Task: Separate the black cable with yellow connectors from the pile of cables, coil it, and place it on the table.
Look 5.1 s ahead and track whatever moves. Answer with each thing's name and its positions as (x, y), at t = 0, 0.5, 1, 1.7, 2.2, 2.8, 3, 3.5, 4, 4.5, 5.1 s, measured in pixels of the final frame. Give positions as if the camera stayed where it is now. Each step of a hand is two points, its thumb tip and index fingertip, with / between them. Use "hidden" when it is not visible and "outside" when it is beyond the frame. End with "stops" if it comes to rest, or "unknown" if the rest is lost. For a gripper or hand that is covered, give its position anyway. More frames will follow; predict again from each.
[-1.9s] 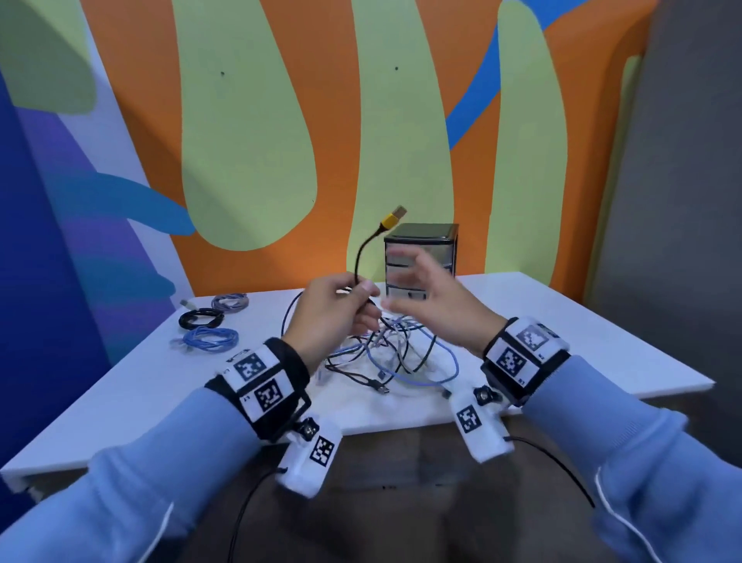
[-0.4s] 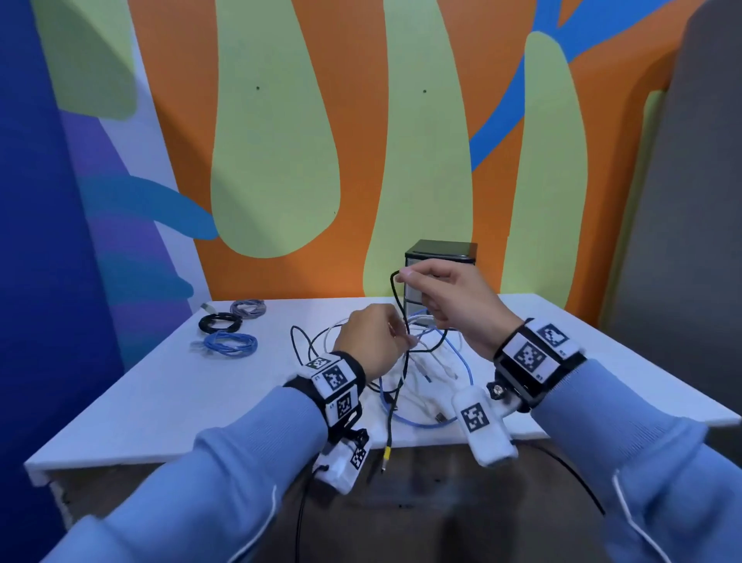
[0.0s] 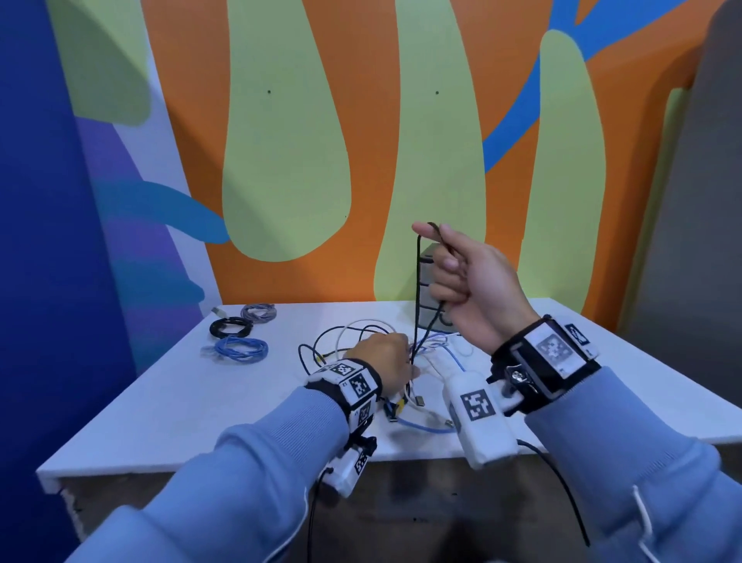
black cable with yellow connectors: (417, 279) (400, 287) (374, 278) (360, 307) (385, 315) (389, 279) (397, 293) (385, 277) (364, 268) (378, 296) (376, 277)
tangled bunch of blue and white cables: (412, 369) (408, 376) (409, 371) (403, 368) (398, 335) (391, 322) (396, 323) (391, 303) (392, 301) (394, 312) (388, 311)
left hand: (417, 367)/(403, 361) (399, 286)/(409, 299) (314, 208)/(330, 217) (316, 268)/(306, 240) (398, 290)/(384, 295) (382, 258)/(377, 274) (399, 277)/(389, 282) (385, 259)/(379, 269) (343, 250)/(345, 260) (372, 296)/(393, 296) (366, 252)/(364, 262)
right hand: (442, 231)/(415, 231) (413, 244)/(400, 238) (404, 329)/(414, 344) (397, 331)/(411, 348) (388, 322)/(391, 302) (390, 302)/(397, 291) (398, 303)/(399, 294) (402, 304)/(399, 299) (404, 288)/(411, 294) (403, 299)/(398, 291) (405, 320)/(399, 324)

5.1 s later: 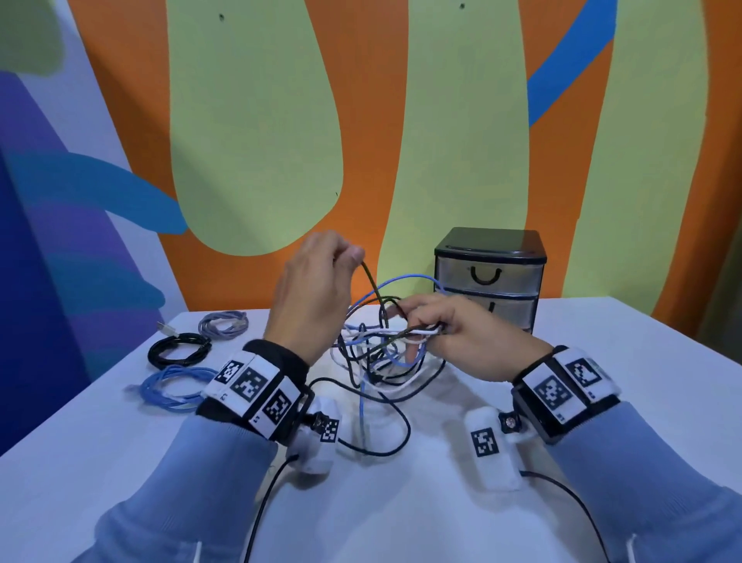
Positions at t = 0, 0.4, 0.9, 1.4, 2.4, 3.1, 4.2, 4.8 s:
black cable with yellow connectors: (371, 284) (281, 271) (317, 376) (382, 386) (366, 396) (341, 252) (395, 200) (360, 252)
thin black USB cable: (388, 377) (422, 360) (454, 370) (461, 371) (450, 402) (434, 373) (437, 353) (436, 351)
tangled bunch of blue and white cables: (388, 342) (435, 327) (450, 341) (468, 344) (440, 373) (431, 353) (446, 331) (446, 331)
left hand: (354, 246)/(352, 261) (217, 227)/(234, 233) (310, 290)/(321, 289) (382, 385)/(402, 371) (408, 381)/(392, 383) (279, 205)/(292, 214) (378, 144)/(371, 168) (362, 177)/(391, 166)
right hand: (417, 349)/(406, 361) (450, 309)/(464, 316) (492, 286)/(467, 277) (507, 287)/(486, 257) (423, 343)/(404, 340) (401, 318)/(400, 328) (409, 293)/(407, 306) (432, 269)/(416, 265)

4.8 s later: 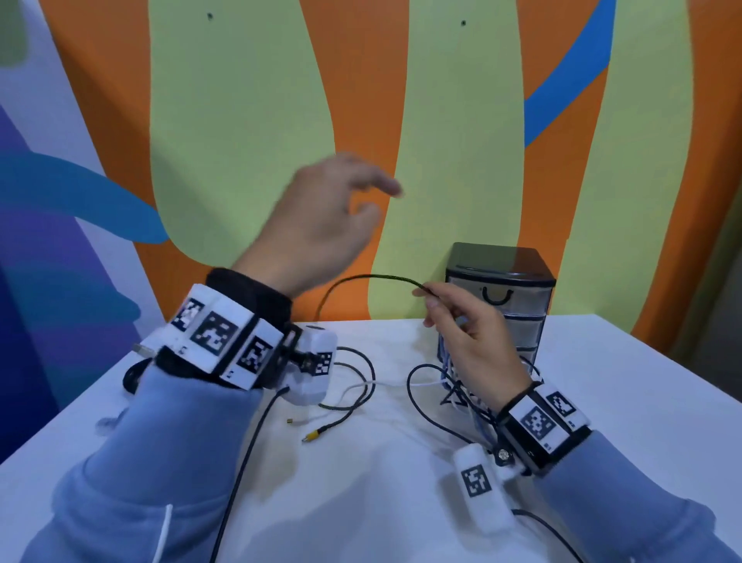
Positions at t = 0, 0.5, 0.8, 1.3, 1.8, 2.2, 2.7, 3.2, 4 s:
black cable with yellow connectors: (359, 279) (376, 166) (391, 239) (365, 183) (371, 183) (432, 243) (384, 184) (425, 192) (402, 237)
thin black USB cable: (446, 397) (452, 395) (480, 408) stops
left hand: (367, 205)/(397, 194) (366, 158)/(362, 183) (391, 225)/(385, 233) (330, 177)/(335, 195) (356, 186)/(359, 211) (418, 288)/(416, 299) (359, 150)/(364, 179) (394, 231)/(388, 257) (373, 194)/(346, 218)
right hand: (434, 298)/(417, 293) (430, 339)/(416, 333) (448, 250)/(431, 252) (413, 179)/(440, 219) (405, 175)/(375, 193) (441, 183)/(415, 177) (406, 208)/(378, 225) (451, 154)/(411, 150) (405, 212)/(408, 241)

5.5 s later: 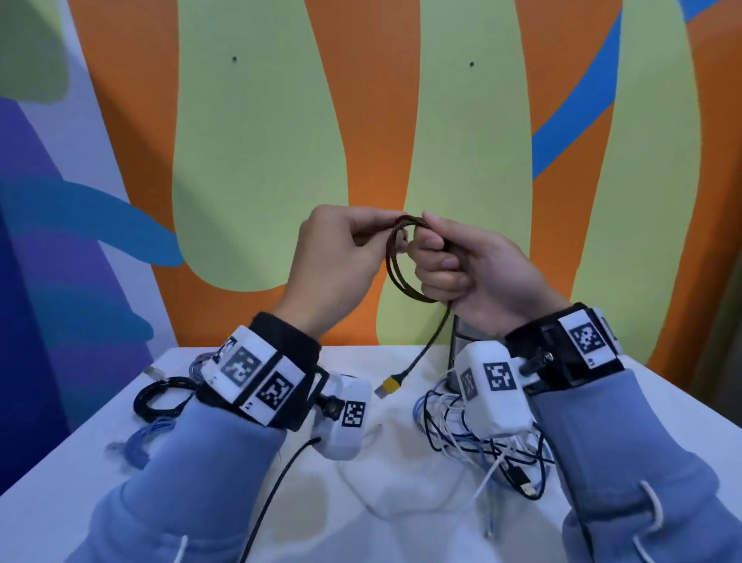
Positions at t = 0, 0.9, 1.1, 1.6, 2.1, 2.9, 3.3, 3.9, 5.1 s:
black cable with yellow connectors: (412, 258) (423, 259) (426, 253) (418, 230) (405, 240) (448, 231) (446, 236) (408, 246) (429, 259)
left hand: (390, 230)/(402, 218) (417, 239)/(413, 240) (369, 210)/(365, 208) (366, 231)/(370, 230) (395, 246)/(384, 227) (438, 308)/(428, 280) (381, 259)/(381, 258) (403, 246)/(369, 212) (412, 252)/(412, 246)
right hand: (428, 217)/(441, 246) (431, 219)/(425, 253) (452, 220)/(444, 251) (449, 201)/(442, 232) (435, 207)/(423, 245) (477, 206)/(469, 220) (472, 208)/(465, 224) (432, 219)/(439, 228) (430, 222)/(422, 230)

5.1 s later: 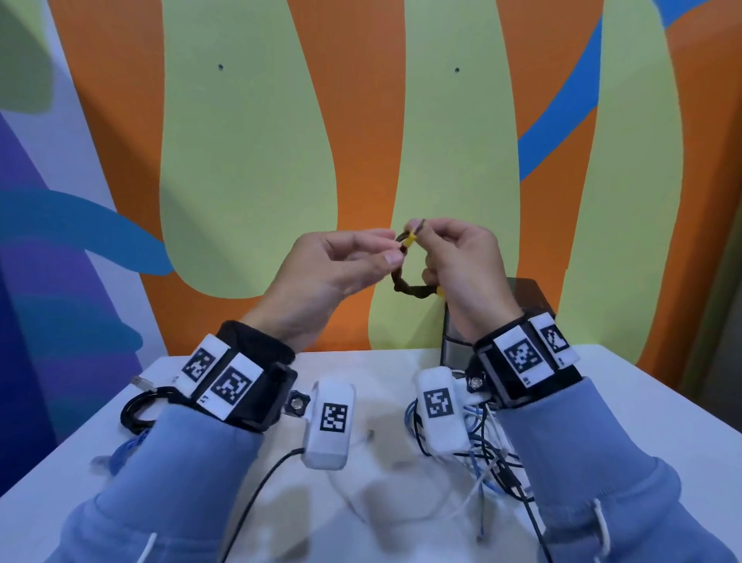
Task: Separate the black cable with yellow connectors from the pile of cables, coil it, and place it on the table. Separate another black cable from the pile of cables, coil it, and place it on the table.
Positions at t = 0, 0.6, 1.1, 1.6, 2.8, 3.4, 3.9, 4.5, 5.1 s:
black cable with yellow connectors: (414, 265) (388, 269) (378, 259) (379, 276) hidden (217, 417) stops
thin black USB cable: (487, 450) (487, 450) (487, 450) (487, 450) (407, 405) (392, 377) (379, 377) (375, 378) (384, 392)
tangled bunch of blue and white cables: (471, 439) (471, 439) (471, 439) (471, 439) (421, 444) (405, 414) (394, 449) (388, 459) (378, 477)
left hand: (397, 258)/(398, 252) (375, 271)/(377, 264) (370, 245)/(366, 258) (358, 258)/(356, 275) (357, 361)/(335, 374) (343, 337)/(338, 348) (317, 325)/(318, 330) (338, 341)/(335, 330) (388, 369)/(376, 375)
right hand: (417, 227)/(409, 235) (393, 232)/(380, 240) (383, 234)/(382, 222) (389, 293)/(388, 282) (382, 366)/(379, 363) (419, 338)/(419, 345) (409, 333)/(394, 308) (372, 369)/(369, 360) (421, 318)/(401, 314)

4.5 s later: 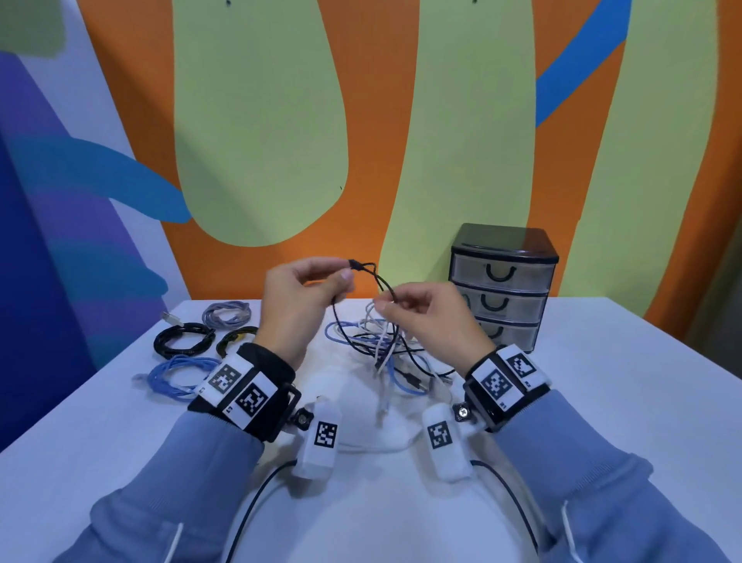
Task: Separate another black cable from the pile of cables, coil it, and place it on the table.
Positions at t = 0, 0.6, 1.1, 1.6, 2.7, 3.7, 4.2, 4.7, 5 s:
thin black USB cable: (380, 304) (388, 315) (351, 336) (357, 342) (397, 292) (418, 299) (416, 297) (401, 347) (374, 315)
tangled bunch of blue and white cables: (385, 346) (373, 354) (373, 352) (376, 338) (377, 344) (390, 346) (406, 357) (392, 366) (387, 350)
left hand: (347, 277)/(345, 267) (393, 300)/(382, 307) (350, 302)/(350, 310) (347, 290)/(326, 287) (375, 306)/(376, 306) (355, 289)/(352, 292) (296, 245)/(308, 251) (383, 272)/(384, 278) (290, 218)/(299, 236)
right hand: (378, 302)/(376, 295) (426, 254)/(407, 251) (396, 355)/(388, 346) (377, 326)/(376, 318) (433, 242)/(429, 232) (486, 211)/(475, 230) (435, 250)/(450, 270) (384, 295)/(391, 300) (391, 319)/(394, 295)

